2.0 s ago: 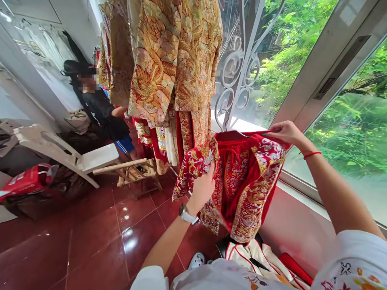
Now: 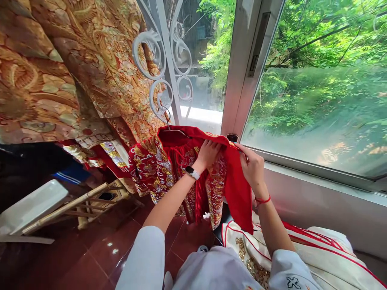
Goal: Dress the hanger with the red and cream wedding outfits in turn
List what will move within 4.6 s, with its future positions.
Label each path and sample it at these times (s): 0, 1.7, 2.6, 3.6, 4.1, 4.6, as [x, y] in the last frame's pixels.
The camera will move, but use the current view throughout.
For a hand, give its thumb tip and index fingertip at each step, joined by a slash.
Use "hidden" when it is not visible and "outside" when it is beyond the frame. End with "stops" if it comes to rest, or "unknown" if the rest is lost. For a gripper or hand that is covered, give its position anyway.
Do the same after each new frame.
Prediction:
red embroidered wedding jacket: [193, 169] [178, 170] [178, 173] [178, 166] [177, 163] [183, 157]
left hand: [222, 150]/[223, 145] [216, 165]/[218, 161] [170, 186]/[170, 175] [129, 180]/[128, 176] [160, 165]/[144, 156] [175, 207]/[166, 209]
right hand: [242, 153]/[233, 143] [228, 172]/[221, 162] [202, 177]/[197, 164] [213, 138]/[210, 138] [197, 153]/[208, 136] [207, 199]/[210, 195]

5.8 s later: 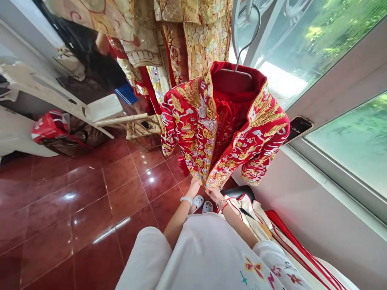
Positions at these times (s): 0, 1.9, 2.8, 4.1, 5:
left hand: [203, 177]/[201, 175] [207, 191]/[207, 181] unknown
right hand: [206, 188]/[209, 187] [211, 193]/[212, 191] [210, 191]/[210, 187] [205, 187]/[207, 189] [205, 193]/[209, 197]

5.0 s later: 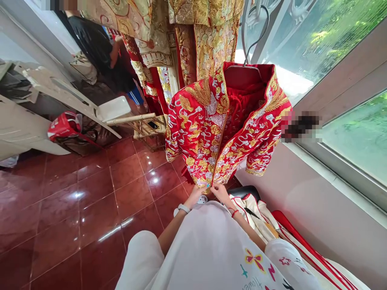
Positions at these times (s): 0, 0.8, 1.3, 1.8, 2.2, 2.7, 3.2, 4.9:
left hand: [210, 186]/[209, 181] [209, 186]/[207, 183] [207, 188]/[201, 183] [213, 184]/[213, 186] [212, 178]/[215, 176] [218, 163]/[216, 161] [220, 155]/[218, 153] [187, 153]/[187, 153]
right hand: [210, 189]/[214, 193] [211, 177]/[218, 181] [209, 187]/[216, 191] [214, 178]/[219, 183] [212, 178]/[221, 183] [218, 159]/[224, 166] [231, 114]/[239, 123] unknown

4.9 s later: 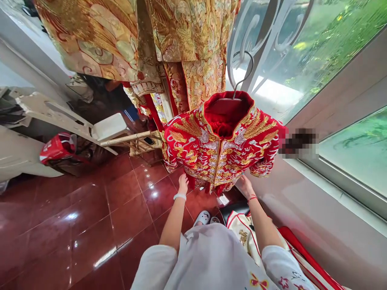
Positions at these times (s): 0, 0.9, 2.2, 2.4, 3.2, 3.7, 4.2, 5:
red embroidered wedding jacket: [220, 145] [221, 144] [219, 152] [215, 148] [209, 138] [218, 154] stops
wooden hanger with black arms: hidden [280, 252] [280, 252] [280, 252] [279, 248] [278, 246] [241, 200] [246, 109]
left hand: [184, 174]/[185, 174] [192, 183]/[187, 177] [179, 145]/[164, 126] [201, 155]/[197, 141] [215, 196]/[220, 185] unknown

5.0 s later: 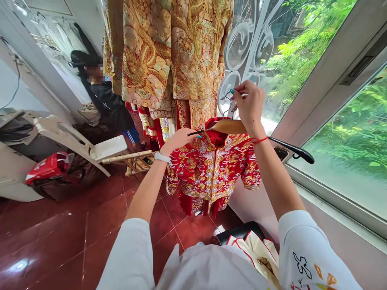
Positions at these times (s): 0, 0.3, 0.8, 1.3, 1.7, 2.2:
wooden hanger with black arms: [230, 127] [225, 126] [219, 131] stops
left hand: [202, 135]/[194, 144] [199, 133]/[190, 140] [192, 135]/[182, 142] [190, 138]/[187, 141] [172, 148]/[173, 150] [170, 165]/[164, 159]
right hand: [233, 91]/[230, 89] [228, 92]/[226, 85] [222, 100]/[222, 96] [244, 112]/[243, 115] [257, 151]/[256, 151] [260, 160]/[258, 154]

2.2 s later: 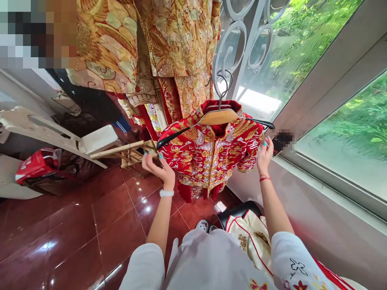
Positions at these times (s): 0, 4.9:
cream skirt with red trim: [254, 242] [223, 228]
left hand: [162, 162]/[154, 155] [168, 205]/[174, 188]

